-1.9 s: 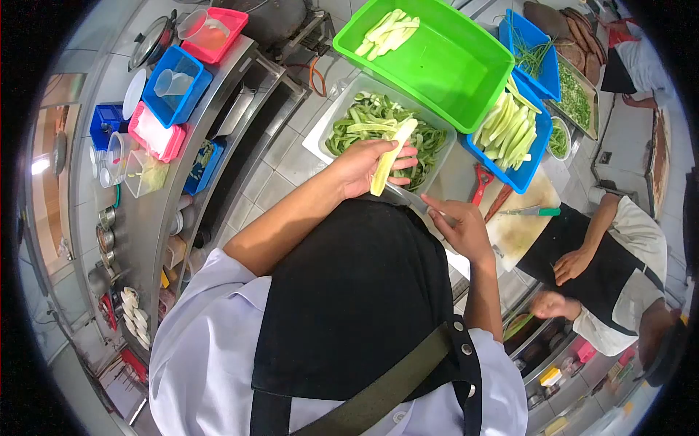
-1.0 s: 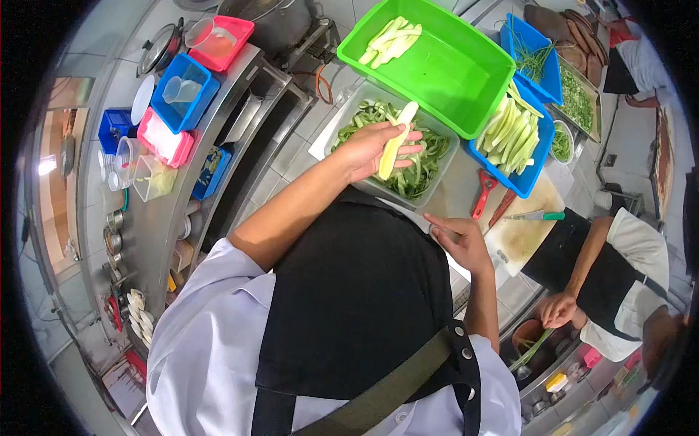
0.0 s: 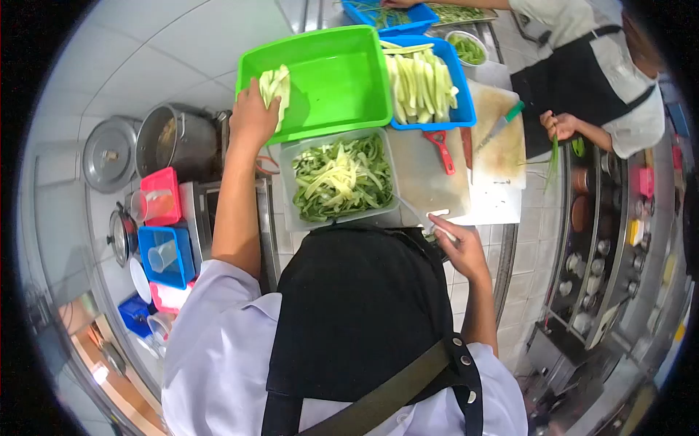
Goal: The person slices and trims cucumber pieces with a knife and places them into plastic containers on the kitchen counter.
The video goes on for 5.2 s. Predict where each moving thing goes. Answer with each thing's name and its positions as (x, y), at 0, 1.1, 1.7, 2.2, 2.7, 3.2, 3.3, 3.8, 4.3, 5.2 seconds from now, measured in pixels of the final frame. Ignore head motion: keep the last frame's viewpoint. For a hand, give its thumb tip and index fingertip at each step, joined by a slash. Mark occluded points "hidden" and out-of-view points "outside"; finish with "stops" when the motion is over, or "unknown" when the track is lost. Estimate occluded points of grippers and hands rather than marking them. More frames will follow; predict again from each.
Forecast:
white-handled knife: (426, 221) (440, 239) (440, 174) (429, 152) (412, 155) (394, 168) (393, 168) (391, 178) (383, 181) (372, 196)
peeled cucumber strip: (280, 100) (297, 86) stops
peeled cucumber strip: hidden (421, 85) (394, 115) (371, 134) (354, 153) (344, 191) (341, 191) (344, 198) (342, 193) (337, 184)
left hand: (276, 98)/(262, 84) (423, 90)/(419, 80) (388, 109)/(379, 126) (372, 125)/(377, 144) (354, 129)/(379, 139) (346, 172)/(371, 162) (344, 174)/(369, 162) (350, 178)/(372, 170) (347, 169)/(368, 167) (338, 159)/(359, 152)
right hand: (436, 234)/(433, 218) (443, 259)/(446, 240) (438, 196)/(447, 172) (432, 169)/(430, 142) (426, 180)/(421, 150) (415, 186)/(400, 160) (413, 186)/(399, 161) (409, 194)/(398, 169) (397, 197)/(390, 172) (386, 212)/(378, 188)

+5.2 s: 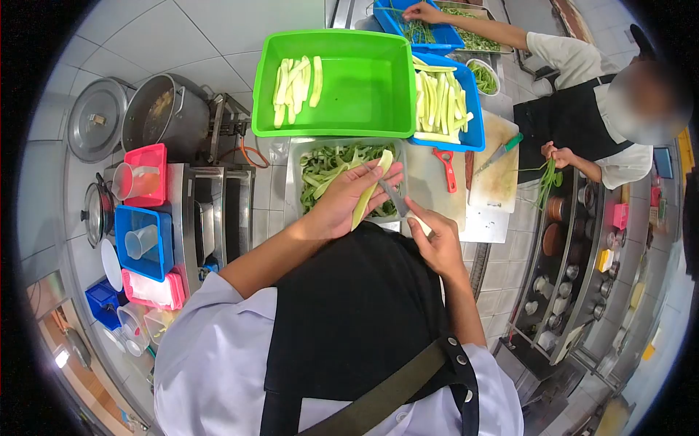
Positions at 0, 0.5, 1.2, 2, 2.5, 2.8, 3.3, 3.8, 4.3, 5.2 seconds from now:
white-handled knife: (401, 206) (401, 202) (395, 216) (394, 224) (391, 224) (392, 227) (391, 231) (400, 230) (415, 217) (419, 223)
peeled cucumber strip: (369, 190) (368, 186) (362, 184) (359, 181) (355, 175) (356, 175) (356, 173) (350, 162) (346, 154) (314, 81)
left hand: (377, 166)/(394, 161) (377, 163)/(392, 160) (370, 159)/(384, 157) (370, 157)/(383, 150) (361, 148)/(371, 139) (363, 149)/(374, 141) (365, 146)/(376, 141) (357, 150)/(365, 142) (348, 157)/(347, 153) (332, 87)/(329, 83)
right hand: (412, 223)/(408, 199) (411, 219)/(407, 196) (407, 229)/(399, 206) (408, 237)/(399, 215) (406, 238)/(398, 216) (407, 240)/(398, 220) (406, 244)/(397, 225) (413, 243)/(405, 225) (430, 235)/(425, 216) (430, 243)/(428, 223)

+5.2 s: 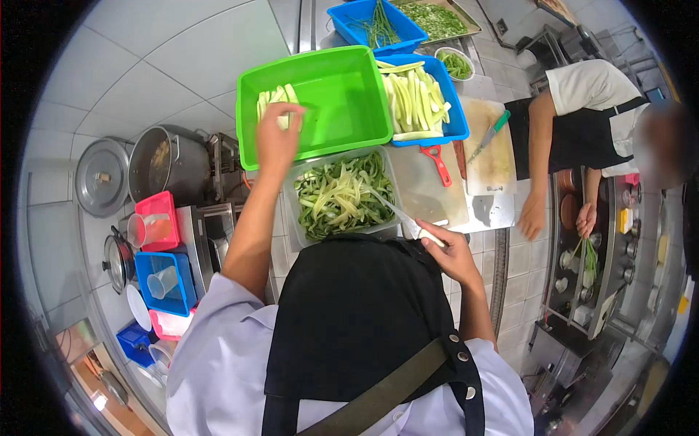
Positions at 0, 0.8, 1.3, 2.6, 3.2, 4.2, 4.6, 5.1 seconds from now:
white-handled knife: (410, 223) (437, 255) (437, 226) (406, 211) (404, 219) (390, 232) (391, 236) (389, 238)
peeled cucumber strip: hidden (412, 96) (364, 127) (357, 217) (352, 221) (350, 217) (351, 218) (348, 212)
left hand: (299, 113)/(296, 110) (411, 100)/(410, 92) (355, 91)/(374, 85) (359, 187)/(378, 176) (357, 184)/(378, 180) (352, 201)/(376, 198) (353, 201)/(376, 198) (349, 195)/(371, 189)
right hand: (424, 241)/(419, 222) (443, 273)/(443, 254) (443, 249)/(442, 225) (423, 218)/(411, 201) (422, 226)/(409, 212) (408, 238)/(394, 225) (409, 242)/(395, 229) (406, 244)/(393, 231)

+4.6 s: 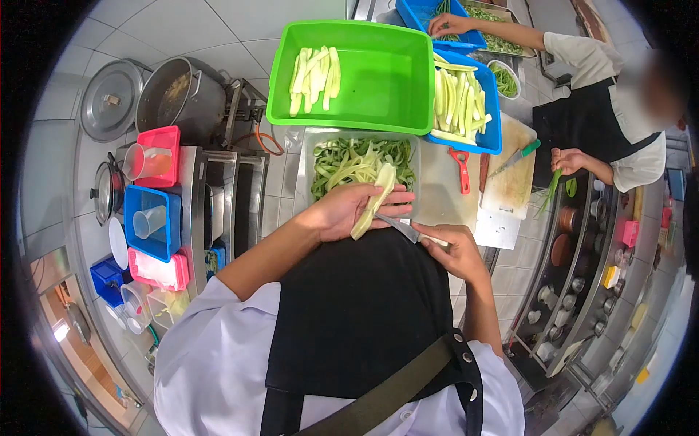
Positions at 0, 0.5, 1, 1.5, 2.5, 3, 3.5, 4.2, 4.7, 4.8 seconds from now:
white-handled knife: (410, 231) (408, 232) (404, 237) (423, 221) (432, 240) (443, 268) (459, 238) (449, 190) (441, 194) (442, 195)
peeled cucumber strip: (376, 203) (374, 196) (368, 178) (351, 148) hidden hidden hidden hidden hidden hidden
peeled cucumber strip: (453, 137) (453, 137) (453, 137) (453, 137) (453, 137) (457, 136) (450, 111) (395, 210) (391, 217) (393, 219)
left hand: (385, 186)/(405, 189) (381, 179)/(402, 178) (374, 159)/(393, 158) (353, 159)/(356, 150) (412, 90)/(411, 80) (454, 139)/(444, 133) (448, 119)/(453, 132) (400, 194)/(412, 180) (396, 196)/(405, 183) (400, 197)/(409, 185)
right hand: (426, 242)/(416, 226) (423, 243)/(414, 227) (422, 247)/(411, 233) (437, 234)/(430, 217) (443, 255)/(439, 238) (446, 282)/(450, 265) (463, 256)/(463, 236) (462, 207)/(451, 180) (457, 207)/(442, 182) (457, 208)/(442, 184)

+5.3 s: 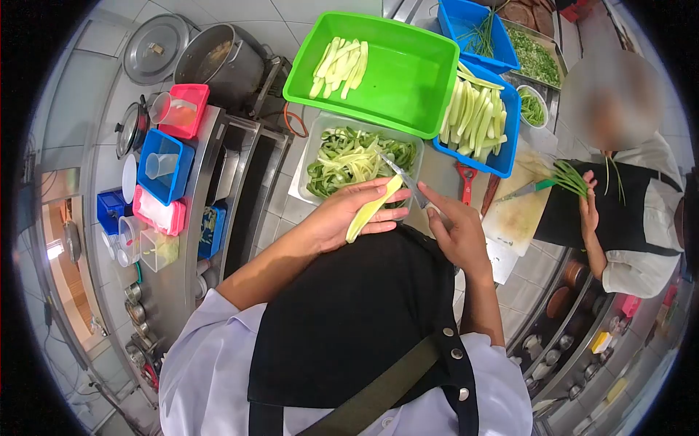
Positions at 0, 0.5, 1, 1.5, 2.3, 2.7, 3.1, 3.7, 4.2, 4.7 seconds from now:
white-handled knife: (419, 196) (418, 197) (406, 202) (411, 205) (403, 221) (403, 229) (401, 232) (427, 222) (431, 229) (446, 262)
peeled cucumber strip: (372, 207) (375, 205) (376, 193) (380, 195) (370, 182) (366, 177) (363, 171) (349, 148) (330, 97) (365, 84)
left hand: (384, 186)/(396, 182) (386, 184)/(396, 180) (381, 174)/(396, 168) (387, 181)/(402, 168) (379, 170)/(391, 156) (376, 165)/(388, 151) (368, 157)/(380, 143) (353, 156)/(356, 150) (347, 70)/(333, 49) (479, 130)/(490, 138)
right hand: (432, 212)/(424, 186) (428, 214)/(420, 186) (417, 219)/(411, 192) (421, 221)/(415, 194) (417, 234)/(405, 210) (420, 242)/(404, 217) (419, 246)/(400, 224) (441, 235)/(431, 214) (445, 246)/(435, 223) (450, 280)/(452, 255)

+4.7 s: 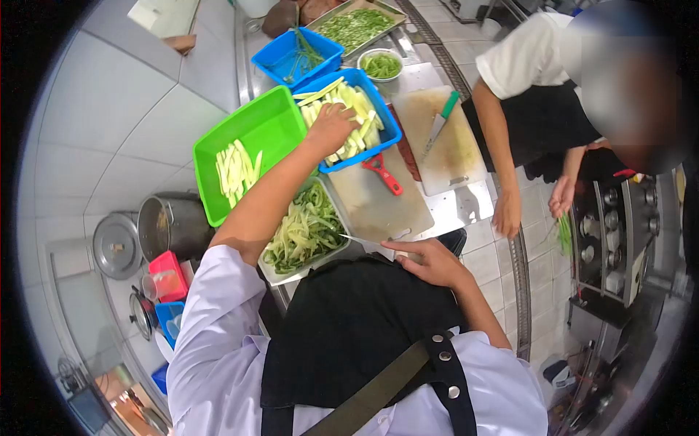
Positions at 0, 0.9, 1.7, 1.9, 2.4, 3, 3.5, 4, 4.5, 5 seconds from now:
white-handled knife: (386, 251) (361, 206) (335, 208) (337, 211) (333, 217) (328, 217) (324, 232) (322, 236) (325, 241) (323, 243)
peeled cucumber strip: (343, 122) (299, 207) (296, 241) (300, 239) (302, 239) (299, 237) (294, 235) (291, 233) (290, 230) (288, 228)
left hand: (342, 130)/(358, 125) (292, 195)/(313, 183) (284, 227)/(302, 207) (291, 227)/(308, 209) (290, 226)/(304, 208) (285, 226)/(302, 206) (281, 223)/(297, 203) (289, 235)/(293, 202) (289, 231)/(291, 199) (280, 220)/(287, 198)
right hand: (402, 261)/(385, 242) (378, 220)/(364, 198) (351, 215)/(333, 198) (351, 219)/(334, 200) (350, 225)/(331, 204) (343, 227)/(327, 207) (341, 239)/(323, 221) (339, 244)/(321, 227) (340, 247)/(322, 230) (337, 249)/(320, 233)

